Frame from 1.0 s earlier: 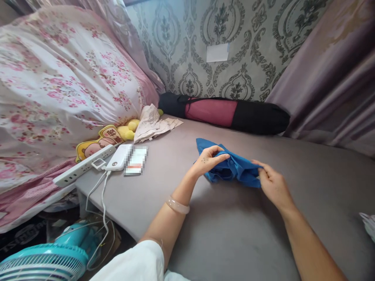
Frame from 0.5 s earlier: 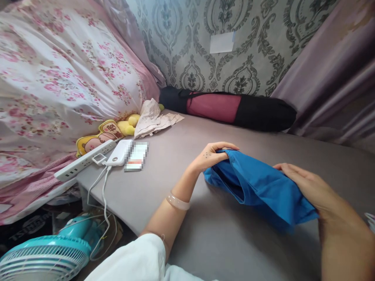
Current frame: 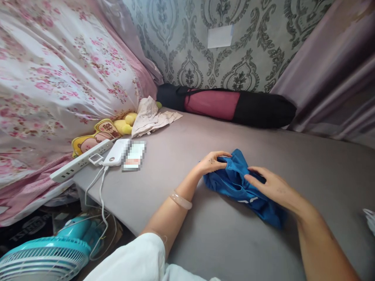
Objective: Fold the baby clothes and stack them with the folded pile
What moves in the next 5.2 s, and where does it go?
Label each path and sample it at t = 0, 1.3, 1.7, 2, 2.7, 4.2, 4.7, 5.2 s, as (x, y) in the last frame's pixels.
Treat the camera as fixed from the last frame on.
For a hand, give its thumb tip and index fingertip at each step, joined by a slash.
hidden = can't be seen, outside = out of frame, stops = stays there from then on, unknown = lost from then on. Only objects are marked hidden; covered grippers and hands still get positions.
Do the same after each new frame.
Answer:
blue Pepsi baby T-shirt: (240, 186) (247, 183) (258, 184) (256, 183) (249, 183) (293, 147) (277, 120) (291, 157)
left hand: (229, 165)/(234, 158) (238, 157)/(234, 159) (242, 179)/(234, 177) (239, 181)/(233, 176) (226, 154)/(220, 153) (269, 28)/(254, 38) unknown
right hand: (249, 175)/(248, 170) (270, 159)/(264, 155) (290, 156)/(282, 155) (292, 157)/(284, 156) (282, 167)/(286, 166) unknown

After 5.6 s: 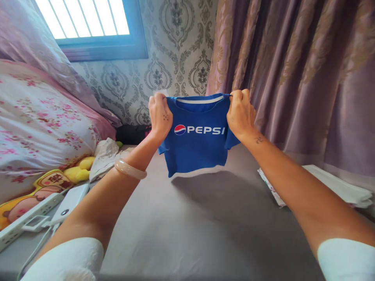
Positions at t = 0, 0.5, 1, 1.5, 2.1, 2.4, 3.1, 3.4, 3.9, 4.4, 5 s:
blue Pepsi baby T-shirt: (197, 137) (192, 145) (191, 191) (194, 208) (192, 202) (191, 198) (189, 193) stops
left hand: (169, 98)/(169, 99) (143, 98)/(145, 95) (161, 130)/(160, 132) (174, 159)/(174, 160) (176, 156)/(174, 158) (176, 154)/(174, 156) (169, 155)/(165, 160) (169, 158)/(164, 159) (161, 163)/(156, 164) (155, 160)/(155, 160) (156, 162)/(152, 162)
right hand: (231, 97)/(227, 98) (242, 94)/(233, 93) (217, 130)/(215, 131) (209, 160)/(209, 161) (204, 156)/(203, 159) (203, 154)/(202, 156) (211, 157)/(212, 161) (217, 162)/(218, 162) (222, 161)/(222, 165) (222, 160)/(223, 161) (224, 161)/(226, 163)

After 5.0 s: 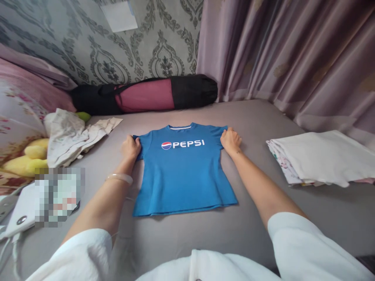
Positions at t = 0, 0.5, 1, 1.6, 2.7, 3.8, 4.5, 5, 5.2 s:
left hand: (138, 139)/(134, 139) (137, 170)/(133, 175) (148, 196)/(136, 202) (151, 184)/(147, 182) (182, 150)/(175, 142) (176, 138)/(169, 131) (159, 180)/(156, 166) (157, 164)/(156, 165) (178, 151)/(177, 153)
right hand: (226, 131)/(228, 132) (227, 160)/(229, 166) (225, 189)/(235, 196) (225, 179)/(228, 177) (189, 152)/(193, 142) (189, 137)/(193, 129) (209, 180)/(204, 167) (224, 172)/(217, 164) (230, 167)/(225, 162)

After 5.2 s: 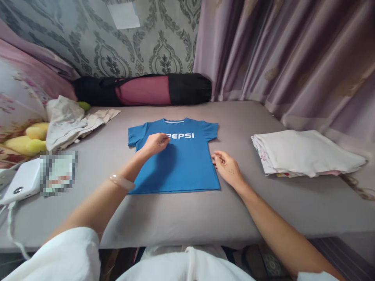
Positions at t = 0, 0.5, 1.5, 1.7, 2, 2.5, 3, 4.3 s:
blue Pepsi baby T-shirt: (175, 154) (174, 156) (174, 156) (175, 154) (175, 154) (175, 154) (172, 155) (168, 158)
left hand: (169, 140)/(169, 143) (213, 132)/(214, 132) (214, 128)/(214, 129) (210, 124)/(210, 124) (201, 120)/(199, 119) (187, 124)/(184, 124) (188, 129)/(183, 120) (188, 135)/(187, 124)
right hand: (215, 157)/(212, 153) (211, 161)/(209, 164) (211, 171)/(208, 169) (209, 172)/(206, 166) (208, 176)/(202, 164) (207, 179)/(197, 166) (203, 166)/(199, 158) (191, 142)/(194, 135)

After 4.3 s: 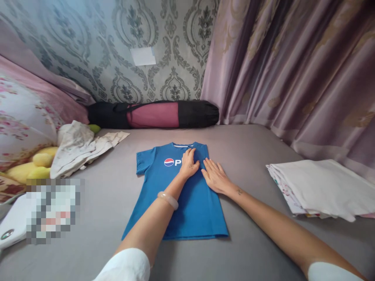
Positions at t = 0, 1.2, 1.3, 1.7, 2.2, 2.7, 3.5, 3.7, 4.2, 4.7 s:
left hand: (198, 161)/(196, 149) (194, 160)/(196, 149) (194, 160)/(197, 149) (196, 162)/(201, 153) (192, 157)/(195, 152) (188, 157)/(190, 151) (159, 206)/(153, 192) (158, 206)/(153, 192) stops
right hand: (202, 170)/(203, 161) (203, 146)/(202, 143) (209, 142)/(205, 141) (211, 140)/(206, 140) (205, 140)/(204, 140) unknown

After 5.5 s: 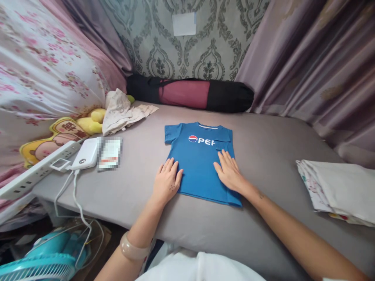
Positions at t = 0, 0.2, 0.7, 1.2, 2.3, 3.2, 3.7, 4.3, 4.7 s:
left hand: (182, 171)/(179, 163) (187, 174)/(179, 162) (181, 170)/(178, 163) (172, 168)/(171, 164) (165, 166)/(165, 162) (163, 169)/(165, 161) (168, 167)/(168, 160) (177, 171)/(178, 164) (180, 171)/(181, 169)
right hand: (215, 164)/(218, 153) (214, 171)/(216, 159) (201, 170)/(201, 158) (182, 152)/(184, 143) (163, 132)/(168, 130) unknown

